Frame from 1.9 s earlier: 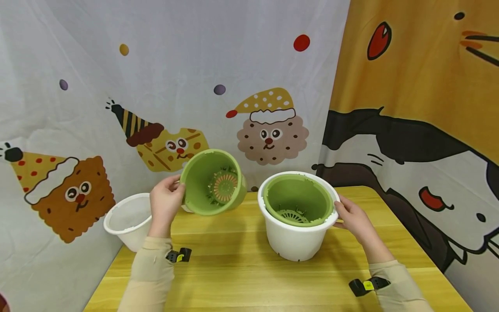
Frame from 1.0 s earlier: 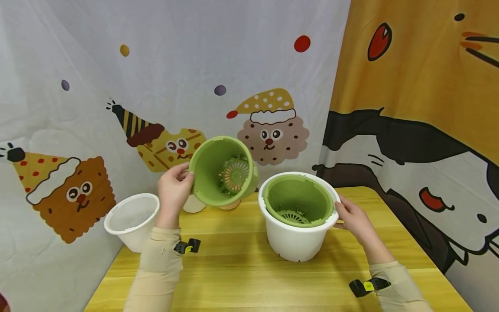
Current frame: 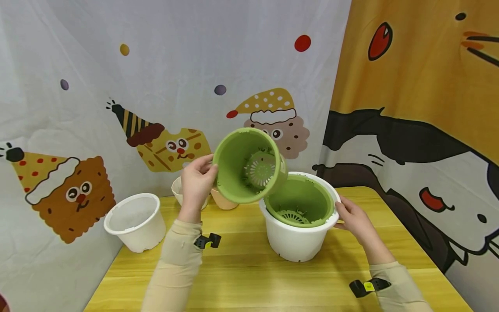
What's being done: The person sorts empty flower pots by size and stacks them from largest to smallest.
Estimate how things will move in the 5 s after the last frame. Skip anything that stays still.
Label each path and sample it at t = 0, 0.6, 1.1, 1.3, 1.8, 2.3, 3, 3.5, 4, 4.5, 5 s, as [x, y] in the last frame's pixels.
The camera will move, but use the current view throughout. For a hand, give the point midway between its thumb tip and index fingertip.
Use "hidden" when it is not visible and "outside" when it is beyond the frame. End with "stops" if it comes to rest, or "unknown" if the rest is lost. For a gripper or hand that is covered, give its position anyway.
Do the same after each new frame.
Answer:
small green plastic flower pot: [249, 166] [265, 168] [276, 170] [278, 172] [286, 176] [291, 182] [293, 187] [295, 189] [297, 190] [298, 192] [300, 194]
left hand: [216, 160] [232, 160] [245, 163] [248, 164] [257, 167] [261, 171] [265, 174] [267, 176] [270, 177] [272, 179] [274, 180]

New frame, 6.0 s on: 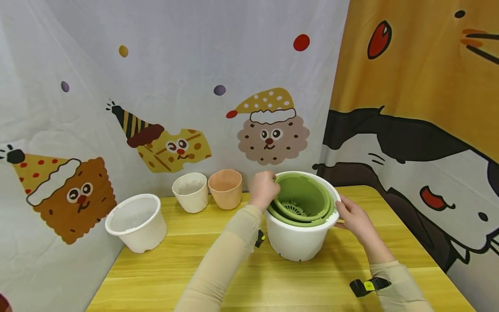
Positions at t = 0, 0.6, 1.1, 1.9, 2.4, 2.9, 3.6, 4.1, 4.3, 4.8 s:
left hand: [276, 183] [275, 185] [270, 178] [270, 179] [269, 181] [262, 183] [248, 192] [240, 198] [235, 199] [219, 198]

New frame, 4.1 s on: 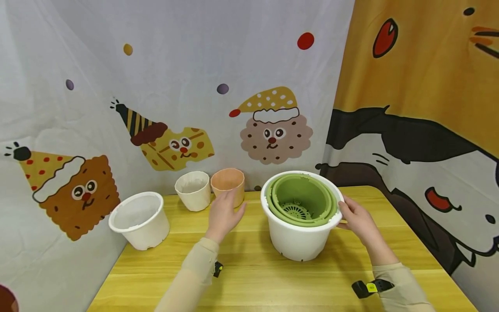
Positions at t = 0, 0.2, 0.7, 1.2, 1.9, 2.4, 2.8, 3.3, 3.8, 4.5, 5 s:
left hand: [243, 197] [237, 198] [221, 197] [202, 196] [175, 199] [160, 204] [152, 207] [139, 211] [120, 216] [106, 223] [106, 226]

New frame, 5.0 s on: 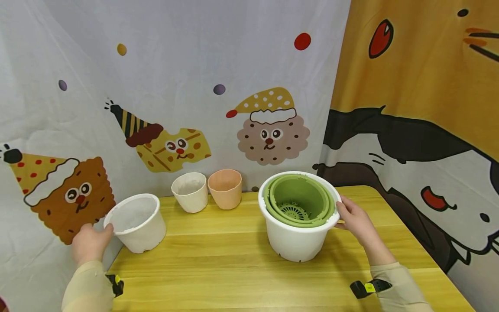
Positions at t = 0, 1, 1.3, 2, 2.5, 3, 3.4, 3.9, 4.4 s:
small white plastic flower pot: [135, 223] [135, 223] [135, 223] [135, 223] [135, 223] [138, 223] [139, 223] [141, 224] [147, 220]

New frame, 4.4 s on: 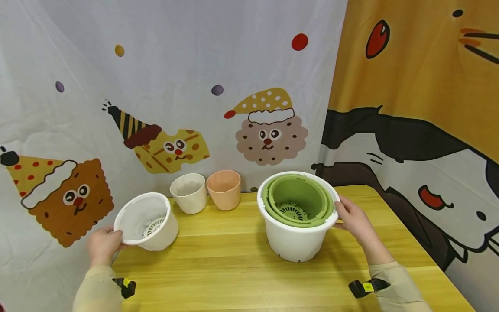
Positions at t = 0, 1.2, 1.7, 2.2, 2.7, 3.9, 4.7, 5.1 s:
small white plastic flower pot: [146, 222] [169, 207] [183, 202] [193, 195] [200, 189] [221, 168] [238, 164] [252, 164]
left hand: [117, 233] [140, 215] [154, 206] [164, 198] [170, 191] [190, 168] [207, 163] [220, 161]

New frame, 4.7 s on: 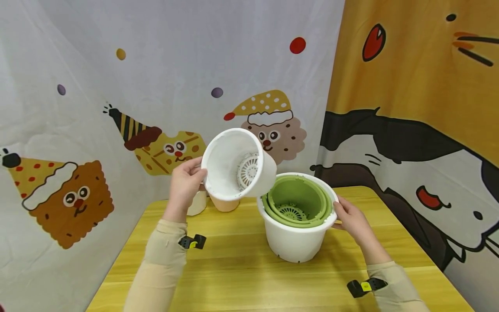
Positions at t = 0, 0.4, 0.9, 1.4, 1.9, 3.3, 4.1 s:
small white plastic flower pot: [238, 165] [251, 165] [265, 165] [273, 166] [280, 171] [297, 186] [301, 187]
left hand: [207, 164] [220, 162] [234, 161] [242, 161] [251, 163] [269, 170] [274, 174]

